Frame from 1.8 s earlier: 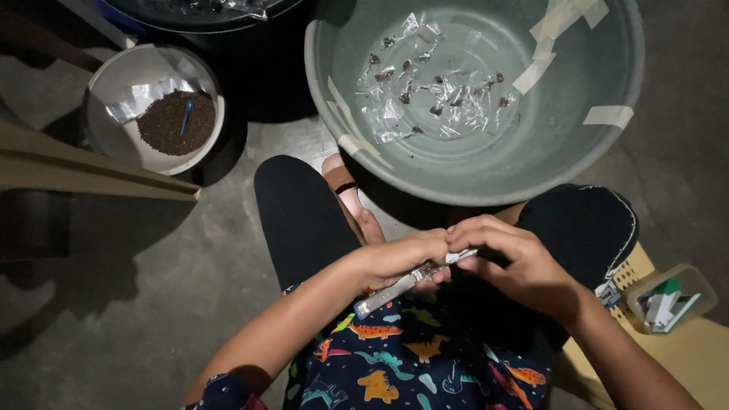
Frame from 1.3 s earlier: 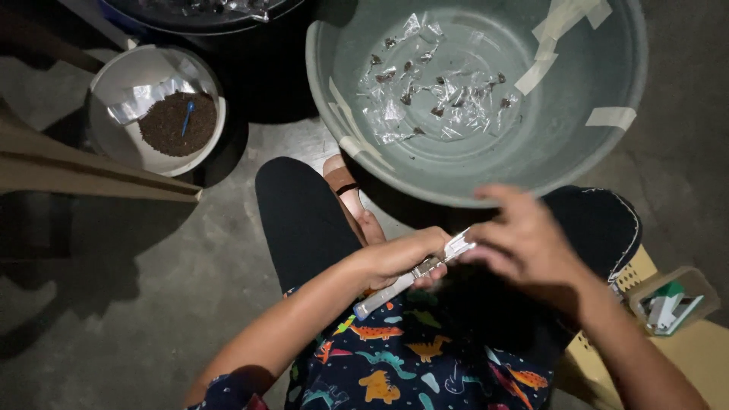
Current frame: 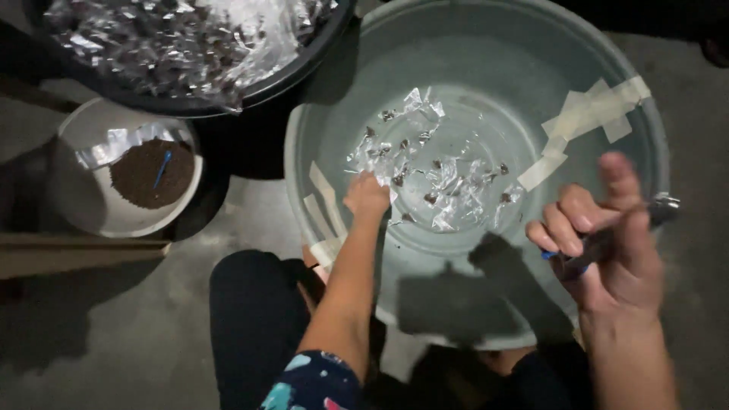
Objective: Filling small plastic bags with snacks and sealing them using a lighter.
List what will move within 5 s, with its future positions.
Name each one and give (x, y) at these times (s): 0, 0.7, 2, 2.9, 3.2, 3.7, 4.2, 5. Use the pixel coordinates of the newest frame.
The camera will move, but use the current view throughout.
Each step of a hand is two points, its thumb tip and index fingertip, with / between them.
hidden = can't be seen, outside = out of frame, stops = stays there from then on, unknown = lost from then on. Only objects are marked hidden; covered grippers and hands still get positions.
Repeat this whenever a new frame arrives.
metal stapler with blue end: (609, 236) (560, 192) (579, 198) (638, 199) (626, 192) (571, 200) (646, 205) (685, 195)
bunch of small clear filled bags: hidden (481, 193) (503, 199) (554, 186) (542, 184) (509, 207) (520, 237) (556, 192)
left hand: (379, 192)/(370, 181) (493, 183)/(491, 176) (467, 168)/(464, 159) (407, 188)/(414, 180) (423, 183)/(417, 186) (497, 187)/(508, 171) (447, 228)/(453, 249) (407, 187)/(404, 188)
right hand: (640, 217)/(609, 170) (527, 165)/(525, 157) (537, 180)/(537, 174) (588, 173)/(587, 174) (575, 172)/(574, 173) (532, 187)/(532, 162) (589, 179)/(599, 177) (632, 170)/(646, 172)

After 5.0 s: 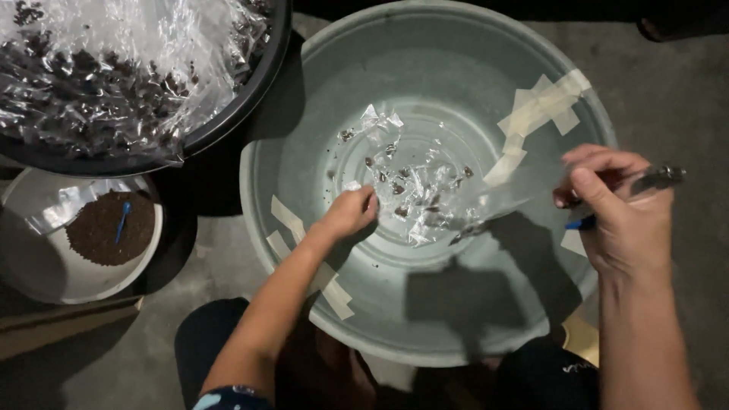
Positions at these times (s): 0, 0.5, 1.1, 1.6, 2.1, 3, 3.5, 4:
metal stapler with blue end: (627, 194) (576, 202) (554, 201) (625, 196) (557, 198) (544, 214) (588, 197) (535, 199)
bunch of small clear filled bags: (507, 203) (494, 206) (481, 224) (512, 171) (482, 204) (482, 238) (488, 223) (463, 239)
left hand: (373, 205)/(370, 207) (429, 191)/(423, 180) (479, 245)/(482, 238) (360, 189)/(342, 181) (396, 144)/(377, 126) (425, 263)/(433, 187) (491, 212)/(496, 244) (483, 240)/(477, 256)
right hand: (574, 173)/(587, 173) (522, 193)/(526, 176) (505, 189)/(510, 185) (567, 172)/(578, 171) (510, 185)/(517, 177) (491, 221)/(500, 207) (547, 166)/(545, 150) (541, 150)/(506, 189)

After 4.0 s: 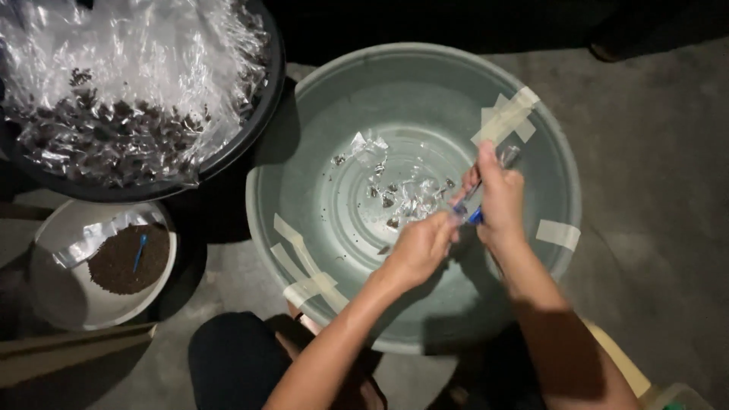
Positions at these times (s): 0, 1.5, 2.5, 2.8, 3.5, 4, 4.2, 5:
metal stapler with blue end: (493, 184) (527, 184) (530, 185) (510, 193) (589, 187) (528, 190) (535, 189) (577, 183)
bunch of small clear filled bags: hidden hidden (417, 185) (460, 205) (523, 181) (480, 196) (486, 198) (501, 186)
left hand: (455, 223)/(453, 241) (163, 63)/(104, 42) (430, 154)/(426, 147) (474, 207)/(456, 168) (396, 176)/(395, 172) (479, 182)/(460, 145) (487, 206)/(482, 185) (409, 166)/(409, 167)
right hand: (491, 144)/(470, 180) (519, 153)/(499, 175) (500, 177)/(493, 173) (478, 185)/(480, 182) (551, 174)/(547, 171) (499, 177)/(499, 168) (503, 181)/(503, 180) (540, 175)/(540, 181)

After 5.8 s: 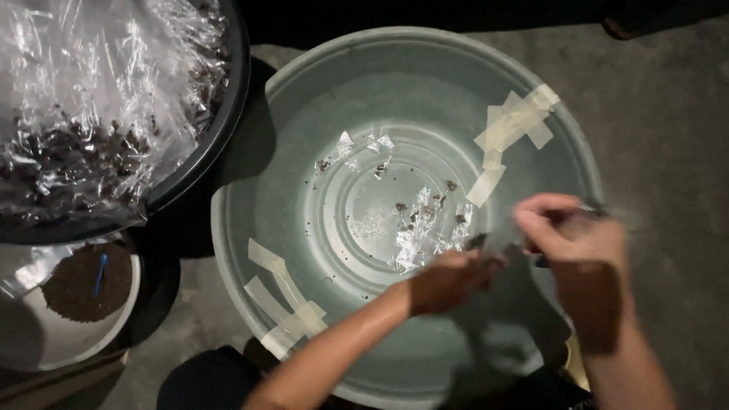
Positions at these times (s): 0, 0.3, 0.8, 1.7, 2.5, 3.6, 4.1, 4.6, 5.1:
metal stapler with blue end: (572, 230) (623, 251) (595, 233) (614, 219) (658, 234) (661, 260) (634, 242) (564, 237) (522, 240)
bunch of small clear filled bags: (496, 241) (518, 197) (500, 241) (512, 248) (539, 234) (555, 209) (511, 255) (479, 229) (458, 252)
left hand: (487, 262)/(500, 251) (367, 177)/(367, 165) (388, 167)/(386, 171) (481, 265)/(492, 264) (430, 250)/(431, 256) (394, 177)/(392, 164) (359, 266)/(359, 264) (368, 200)/(366, 204) (456, 237)/(445, 194)
right hand: (523, 216)/(517, 221) (555, 228)/(558, 237) (543, 220)/(540, 227) (553, 198)/(559, 199) (595, 202)/(599, 205) (590, 231)/(599, 239) (571, 225)/(570, 237) (512, 225)/(508, 225) (476, 230)/(476, 216)

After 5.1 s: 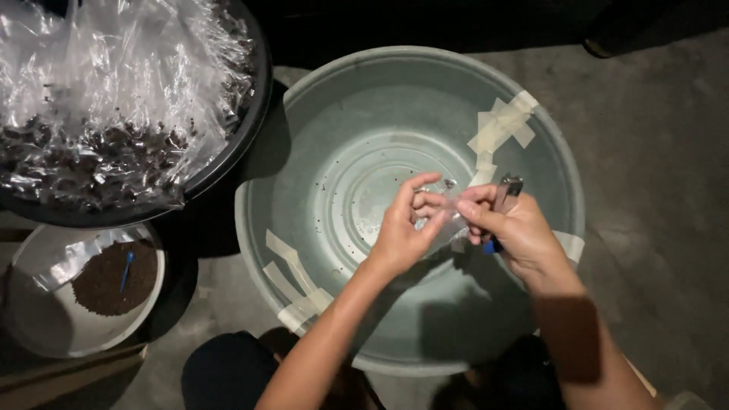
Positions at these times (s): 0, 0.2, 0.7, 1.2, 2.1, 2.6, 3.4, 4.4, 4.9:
metal stapler with blue end: (501, 212) (523, 207) (533, 209) (485, 212) (482, 196) (561, 189) (522, 194) (563, 205) (524, 207)
bunch of small clear filled bags: (448, 225) (452, 242) (434, 225) (435, 237) (431, 271) (68, 129) hidden hidden hidden
bunch of small clear filled bags: hidden hidden hidden hidden hidden hidden hidden (411, 196) (467, 219)
left hand: (446, 212)/(435, 176) (441, 234)/(454, 225) (371, 236)/(367, 228) (458, 243)/(461, 231) (445, 261)/(444, 286) (77, 90)/(97, 119) (136, 77)/(84, 61) (412, 183)/(406, 186) (473, 207)/(472, 186)
right hand: (462, 205)/(462, 195) (475, 195)/(481, 190) (472, 199)/(480, 192) (444, 222)/(449, 213) (475, 160)/(467, 193) (560, 151)/(538, 177) (507, 168)/(492, 186) (534, 180)/(526, 187) (488, 194)/(490, 184)

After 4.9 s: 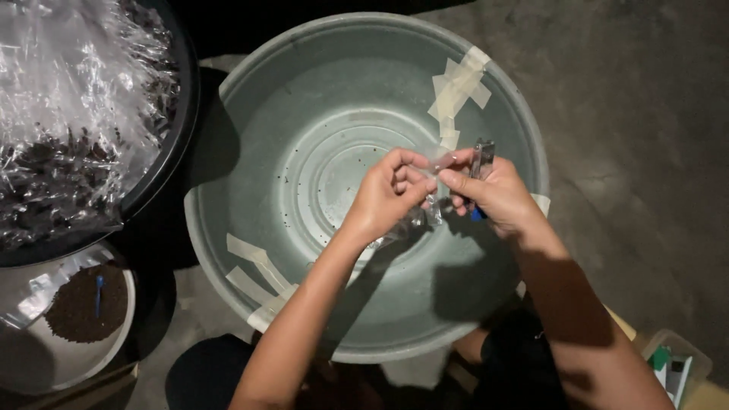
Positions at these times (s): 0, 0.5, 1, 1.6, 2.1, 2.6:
metal stapler with blue end: (481, 178) (521, 160) (538, 164) (467, 180) (467, 181) (521, 167)
bunch of small clear filled bags: (424, 199) (472, 168) (501, 148) (415, 199) (426, 212) (439, 208)
left hand: (428, 185)/(425, 163) (416, 214)/(409, 209) (339, 219)/(340, 218) (396, 185)/(398, 162) (423, 209)/(431, 200) (321, 224)/(322, 224)
right hand: (441, 170)/(445, 158) (484, 144)/(494, 128) (493, 148)/(498, 140) (425, 178)/(431, 156) (424, 177)/(430, 171) (466, 161)/(471, 158)

